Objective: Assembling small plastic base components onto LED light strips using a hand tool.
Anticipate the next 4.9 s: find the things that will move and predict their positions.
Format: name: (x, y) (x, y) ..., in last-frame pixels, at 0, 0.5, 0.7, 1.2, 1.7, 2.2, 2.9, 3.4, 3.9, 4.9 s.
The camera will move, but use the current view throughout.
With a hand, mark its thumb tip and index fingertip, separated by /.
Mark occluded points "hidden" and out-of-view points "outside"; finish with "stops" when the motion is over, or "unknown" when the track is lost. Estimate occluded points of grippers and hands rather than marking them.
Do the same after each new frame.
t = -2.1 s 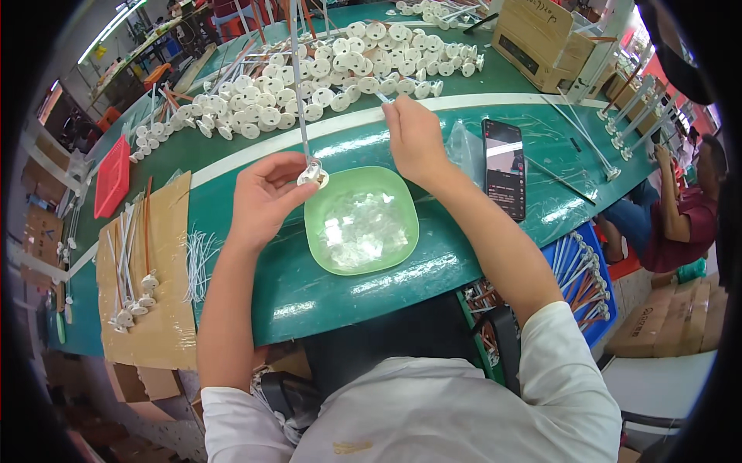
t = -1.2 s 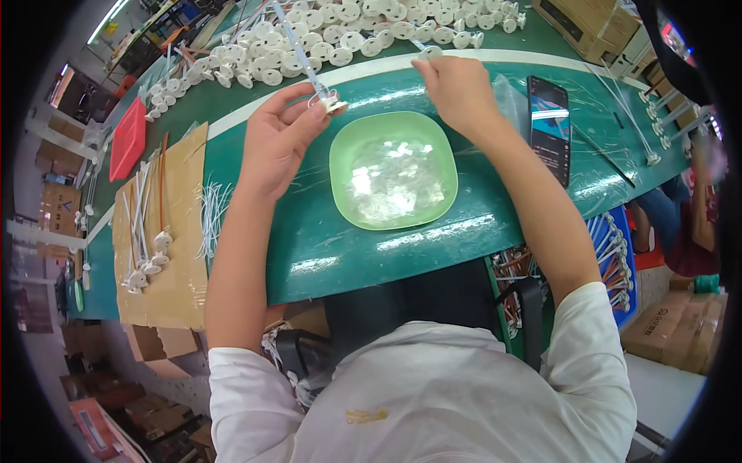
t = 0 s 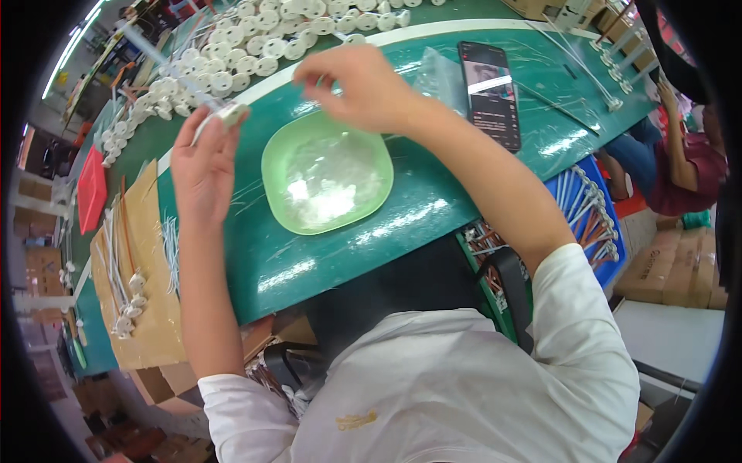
LED strip with white round base: (189, 81) (201, 100) (184, 111) (185, 119) (193, 120) (198, 129) (197, 131) (202, 138) (203, 134) hidden
left hand: (217, 123)/(215, 104) (249, 133)/(251, 98) (231, 122)/(229, 101) (240, 125)/(231, 100) (255, 127)/(245, 103) (262, 129)/(249, 105) (243, 131)/(236, 106) (262, 125)/(249, 108) (250, 126)/(240, 104) (120, 265)/(115, 262)
right hand: (312, 97)/(305, 78) (320, 178)/(317, 171) (293, 131)/(274, 126) (289, 109)/(288, 98) (289, 122)/(280, 113) (294, 123)/(290, 112) (280, 129)/(273, 120) (287, 121)/(282, 115) (286, 118)/(281, 110) (320, 75)/(325, 65)

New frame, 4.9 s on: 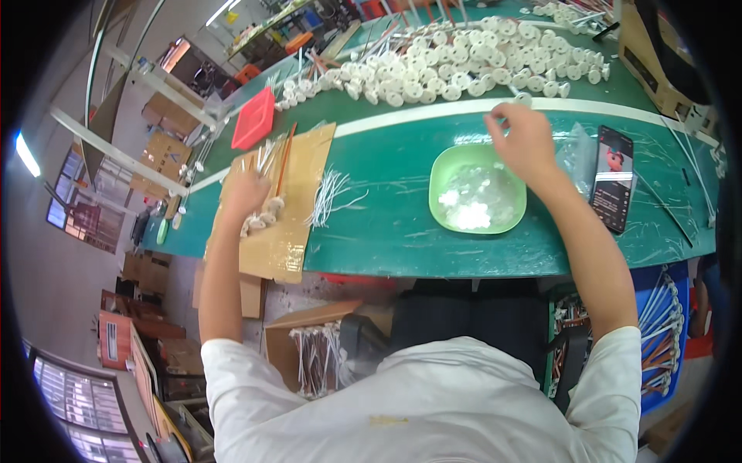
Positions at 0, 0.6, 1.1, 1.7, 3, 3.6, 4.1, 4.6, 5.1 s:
orange-backed LED strip with white round base: hidden hidden hidden (415, 116) (483, 100) (493, 89) (511, 94) (508, 93) (451, 94)
left hand: (267, 181)/(262, 176) (357, 68)/(361, 57) (387, 54)/(397, 49) (416, 125)/(414, 105) (457, 166)/(452, 135) (452, 163)/(435, 136) (451, 162)/(436, 135) (457, 167)/(441, 140) (444, 153)/(443, 130)
right hand: (497, 117)/(502, 111) (497, 132)/(504, 134) (496, 131)/(503, 137) (484, 145)/(489, 132) (561, 80)/(556, 81) (468, 155)/(465, 146) (459, 158)/(460, 150) (462, 154)/(461, 151) (582, 72)/(578, 83)

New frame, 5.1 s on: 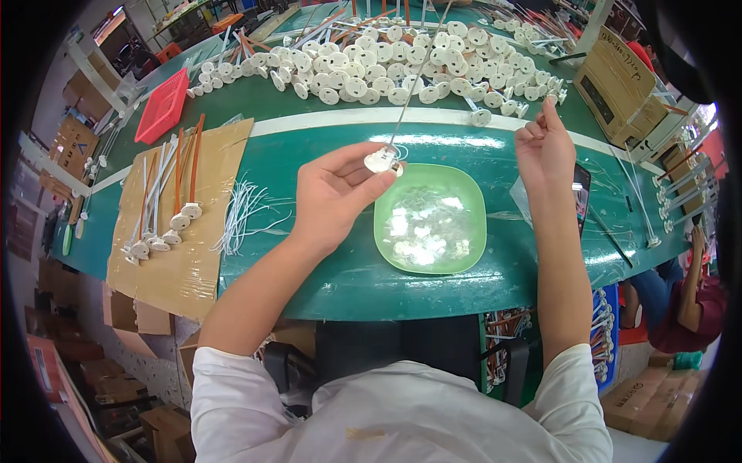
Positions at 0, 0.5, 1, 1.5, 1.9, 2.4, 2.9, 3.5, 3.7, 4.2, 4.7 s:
orange-backed LED strip with white round base: (408, 102) (398, 92) (449, 119) (440, 108) (441, 106) (446, 111) (404, 104) (381, 105) (377, 106) (319, 100) (316, 138)
left hand: (390, 175)/(390, 145) (361, 151)/(393, 150) (398, 197)/(413, 167) (403, 195)/(391, 162) (401, 193)/(389, 161) (403, 194)/(401, 157) (389, 180)/(409, 157) (385, 196)/(413, 162) (386, 195)/(408, 148) (369, 175)/(379, 135) (383, 183)/(385, 141)
right hand: (555, 100)/(549, 110) (450, 133)/(449, 103) (419, 184)/(417, 184) (431, 167)/(425, 157) (432, 165)/(427, 153) (421, 168)/(411, 169) (416, 188)/(422, 164) (422, 192)/(427, 179) (419, 188)/(419, 167) (423, 196)/(418, 184) (428, 174)/(425, 167)

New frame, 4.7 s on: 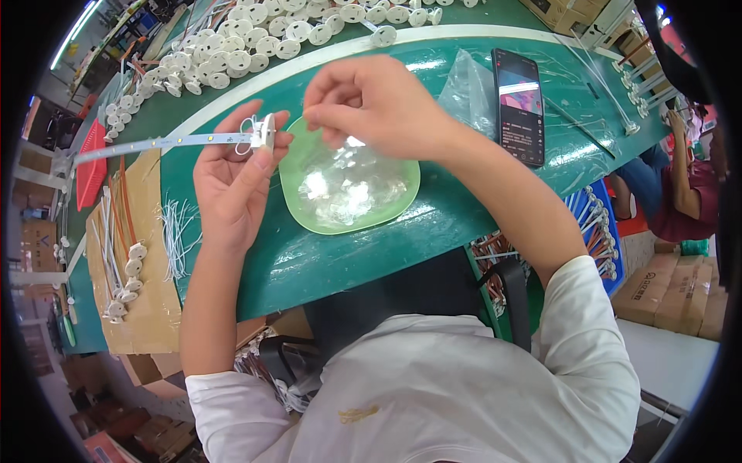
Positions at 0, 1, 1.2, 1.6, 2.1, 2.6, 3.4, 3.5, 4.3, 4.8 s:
orange-backed LED strip with white round base: (185, 140) (198, 168) (203, 167) (200, 167) (196, 173) (196, 169) (206, 171) (209, 166) (169, 181) (208, 177)
left hand: (269, 153)/(264, 105) (255, 158)/(257, 111) (258, 161)/(260, 112) (269, 160)/(256, 114) (278, 165)/(263, 124) (284, 167)/(267, 127) (277, 160)/(270, 124) (270, 160)/(264, 128) (254, 160)/(255, 141) (273, 135)/(268, 114)
right hand: (322, 121)/(319, 114) (295, 144)/(287, 134) (293, 152)/(285, 143) (302, 154)/(294, 143) (304, 157)/(296, 152) (308, 149)/(296, 146) (300, 143)/(296, 141) (306, 142)/(299, 137) (290, 156)/(281, 152) (309, 120)/(305, 113)

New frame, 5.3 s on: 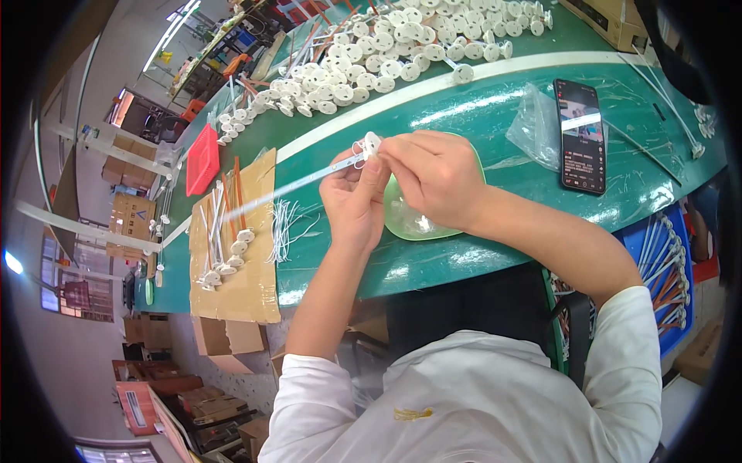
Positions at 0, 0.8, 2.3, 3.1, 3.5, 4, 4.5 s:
orange-backed LED strip with white round base: (304, 182) (311, 213) hidden hidden hidden hidden hidden
LED strip with white round base: hidden hidden hidden (310, 42) (349, 81) (368, 89) (384, 83)
left hand: (376, 163)/(367, 141) (380, 155)/(360, 135) (307, 83)/(301, 81) (340, 85)/(322, 69) (375, 156)/(378, 123) (375, 148)/(381, 131) (399, 162)/(392, 127)
right hand: (393, 156)/(388, 151) (402, 157)/(396, 146) (415, 140)/(419, 134) (413, 131)/(417, 114) (412, 153)/(399, 143) (418, 153)/(398, 147) (414, 144)/(408, 132)

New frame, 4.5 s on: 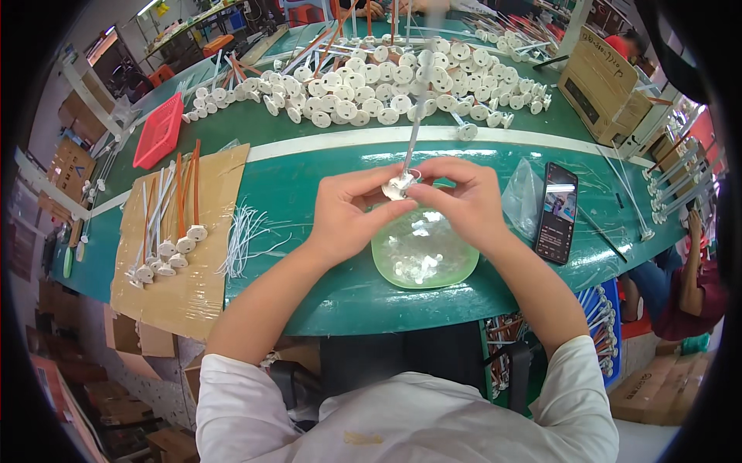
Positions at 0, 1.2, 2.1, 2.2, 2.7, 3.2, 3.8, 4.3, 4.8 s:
LED strip with white round base: (417, 118) (480, 131) (390, 108) (393, 108) (374, 109) (300, 184) (304, 186) (326, 193) (331, 194)
left hand: (409, 202)/(410, 164) (407, 204)/(406, 169) (408, 193)/(426, 175) (405, 195)/(427, 182) (386, 170)/(399, 166) (386, 180)/(383, 151) (391, 184)/(387, 156) (409, 231)/(416, 183) (402, 229)/(410, 187)
right hand: (423, 187)/(421, 174) (421, 186)/(417, 183) (429, 201)/(431, 189) (428, 200)/(430, 191) (421, 183)/(424, 168) (421, 256)/(412, 249) (428, 185)/(423, 183) (433, 169)/(435, 157) (419, 192)/(416, 181)

